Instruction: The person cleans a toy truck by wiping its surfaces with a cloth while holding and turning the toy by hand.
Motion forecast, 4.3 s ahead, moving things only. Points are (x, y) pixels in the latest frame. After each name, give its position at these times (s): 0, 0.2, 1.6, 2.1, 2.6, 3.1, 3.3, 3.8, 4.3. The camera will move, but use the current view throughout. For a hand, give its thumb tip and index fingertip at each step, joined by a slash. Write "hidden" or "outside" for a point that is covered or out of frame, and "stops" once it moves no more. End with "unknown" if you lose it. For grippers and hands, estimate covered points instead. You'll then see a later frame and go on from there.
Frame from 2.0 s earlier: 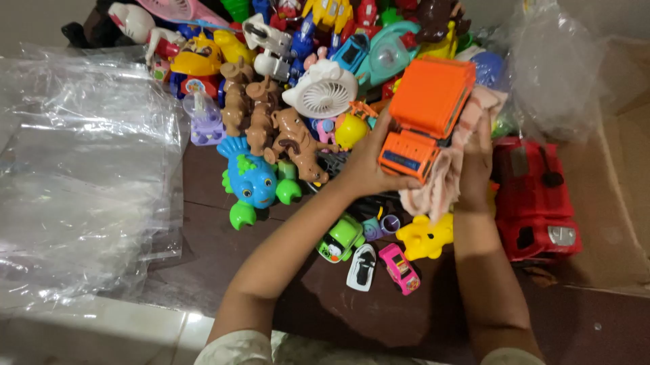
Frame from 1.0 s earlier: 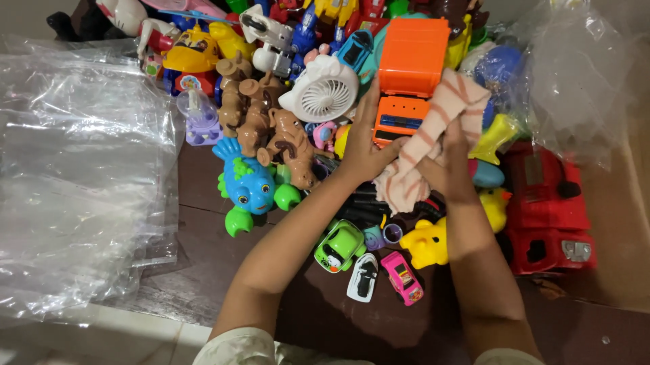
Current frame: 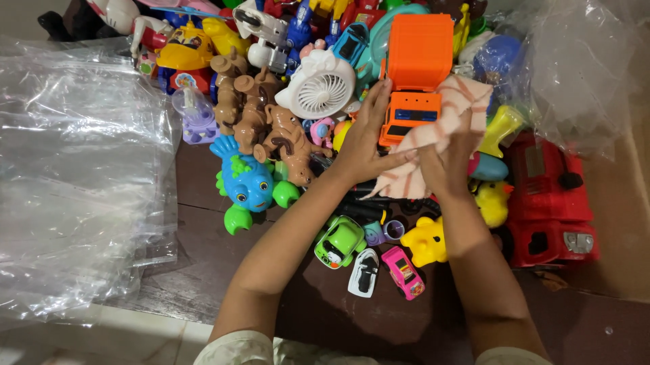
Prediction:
left hand: (417, 155)/(390, 79) (416, 159)/(394, 82) (412, 153)/(389, 84) (413, 151)/(389, 84) (401, 147)/(391, 89) (404, 145)/(393, 88) (403, 145)/(392, 89) (412, 130)/(391, 75) (408, 129)/(397, 74)
right hand: (425, 143)/(453, 104) (417, 140)/(446, 105) (414, 141)/(446, 114) (418, 141)/(443, 121) (443, 122)/(465, 115) (449, 126)/(438, 132) (447, 134)/(435, 137) (440, 139)/(433, 136) (432, 142)/(420, 150)

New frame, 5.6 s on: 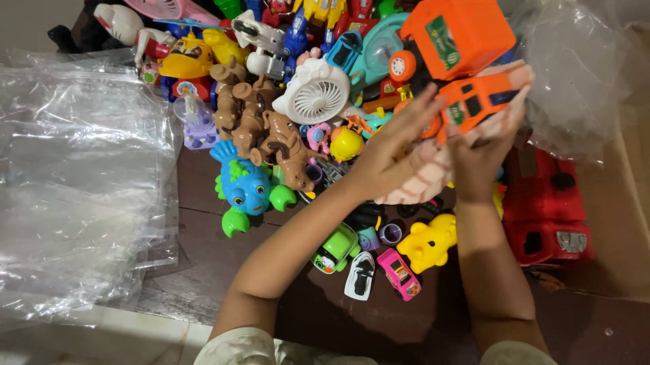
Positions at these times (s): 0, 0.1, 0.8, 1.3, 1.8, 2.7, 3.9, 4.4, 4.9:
orange toy garbage truck: (457, 66) (456, 70) (420, 99) (414, 86) (400, 74) (423, 73) (420, 64) stops
pale pink striped cloth: (432, 162) (429, 167) (449, 174) (493, 124) (457, 128) (450, 125) (455, 118) (454, 111) (456, 110)
left hand: (430, 146)/(436, 97) (409, 112)/(387, 74) (370, 97)/(367, 68) (359, 102)/(351, 67) (371, 99)/(341, 73) (402, 125)/(362, 67) (396, 119)/(367, 67) stops
right hand: (453, 130)/(514, 93) (459, 129)/(520, 88) (508, 107)/(488, 75) (553, 127)/(547, 117) (460, 115)/(484, 113) (444, 111)/(456, 107) (417, 126)/(427, 126) (408, 112)/(421, 110) (420, 117)/(428, 102)

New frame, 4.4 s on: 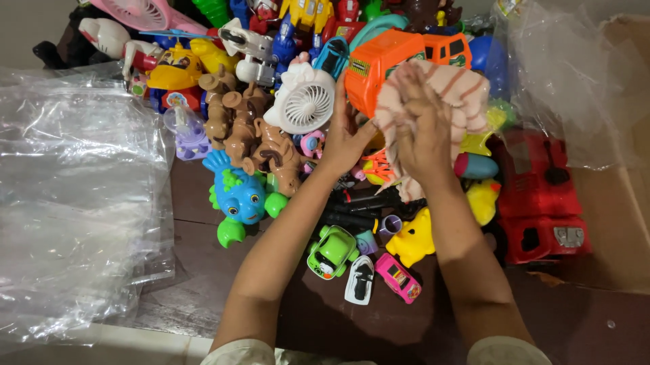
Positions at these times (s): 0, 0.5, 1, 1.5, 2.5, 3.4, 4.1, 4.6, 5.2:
orange toy garbage truck: (401, 63) (401, 62) (402, 68) (407, 71) (408, 74) (413, 75) (415, 72) (413, 73) (408, 75)
pale pink striped cloth: (439, 109) (441, 108) (439, 109) (448, 112) (440, 116) (442, 142) (440, 138) (438, 139) (445, 120)
left hand: (380, 124)/(349, 73) (383, 121)/(351, 71) (386, 124)/(351, 71) (389, 127)/(355, 74) (391, 130)/(361, 74) (386, 125)/(357, 73) (390, 125)/(359, 72) (388, 124)/(357, 73) (384, 126)/(357, 73)
right hand: (394, 113)/(406, 110) (407, 116)/(414, 102) (434, 109)/(439, 87) (448, 103)/(468, 60) (441, 114)/(437, 87) (419, 153)/(422, 138) (410, 133)/(425, 128) (411, 136)/(424, 132) (428, 105)/(453, 69)

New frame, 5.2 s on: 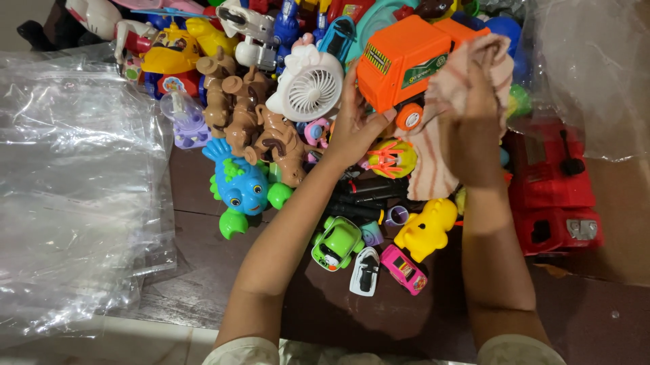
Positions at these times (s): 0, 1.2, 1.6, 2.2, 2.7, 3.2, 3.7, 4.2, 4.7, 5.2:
orange toy garbage truck: (416, 63) (426, 59) (436, 36) (413, 44) (393, 27) (408, 38) (415, 42) (413, 46) (412, 48) (418, 53)
pale pink striped cloth: (455, 112) (463, 126) (461, 125) (445, 137) (429, 145) (505, 148) (431, 122) (427, 127) (443, 122) (481, 106)
left hand: (390, 117)/(362, 61) (374, 106)/(361, 52) (364, 66)/(379, 54) (391, 75)/(378, 52) (378, 44)/(348, 15) (393, 53)/(357, 20) (397, 64)/(367, 20) (377, 72)/(348, 36) (378, 72)/(353, 41) (390, 75)/(359, 38)
right hand: (438, 95)/(465, 56) (487, 105)/(505, 71) (482, 106)/(521, 83) (411, 113)/(470, 101) (463, 138)/(464, 125) (616, 87)/(592, 138) (422, 123)/(436, 116) (425, 115)/(449, 111) (430, 129)/(429, 147) (466, 112)/(464, 87)

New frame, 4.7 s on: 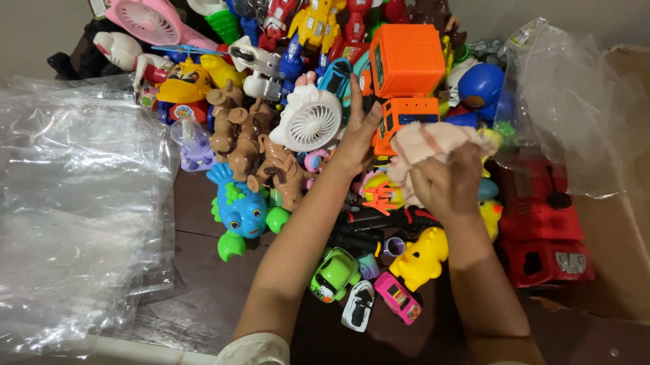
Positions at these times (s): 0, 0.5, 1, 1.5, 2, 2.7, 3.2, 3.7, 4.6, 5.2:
pale pink striped cloth: (434, 150) (467, 137) (453, 128) (447, 143) (441, 157) (442, 180) (419, 184) (427, 181) (426, 186) (420, 184)
left hand: (375, 104)/(353, 76) (386, 107)/(359, 73) (390, 108)/(360, 73) (390, 110)/(362, 72) (385, 108)/(362, 73) stops
right hand: (422, 156)/(421, 172) (454, 141)/(451, 119) (435, 154)/(443, 172) (450, 152)/(445, 122) (450, 159)/(440, 135) (461, 185)/(459, 179) (422, 196)/(418, 174) (439, 181)/(450, 180) (438, 185)/(448, 185) (425, 186)/(427, 172)

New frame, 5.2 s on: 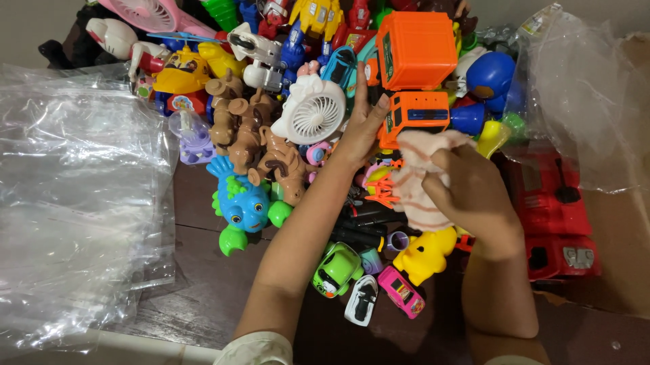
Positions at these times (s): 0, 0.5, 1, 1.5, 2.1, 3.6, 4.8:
orange toy garbage truck: (415, 77) (414, 78) (416, 77) (415, 78) (416, 78) (428, 74) (392, 61)
pale pink striped cloth: (424, 177) (422, 178) (425, 177) (427, 175) (430, 174) (471, 136) (443, 132)
left hand: (388, 99)/(362, 62) (388, 99)/(363, 63) (388, 98)/(363, 62) (388, 98)/(363, 62) (387, 98)/(363, 62) (414, 107)/(348, 39) (361, 70)/(334, 70)
right hand: (429, 180)/(432, 165) (425, 182)/(423, 161) (431, 177)/(438, 169) (434, 176)/(444, 175) (438, 170)/(456, 177) (459, 151)/(460, 145) (418, 170)/(422, 181)

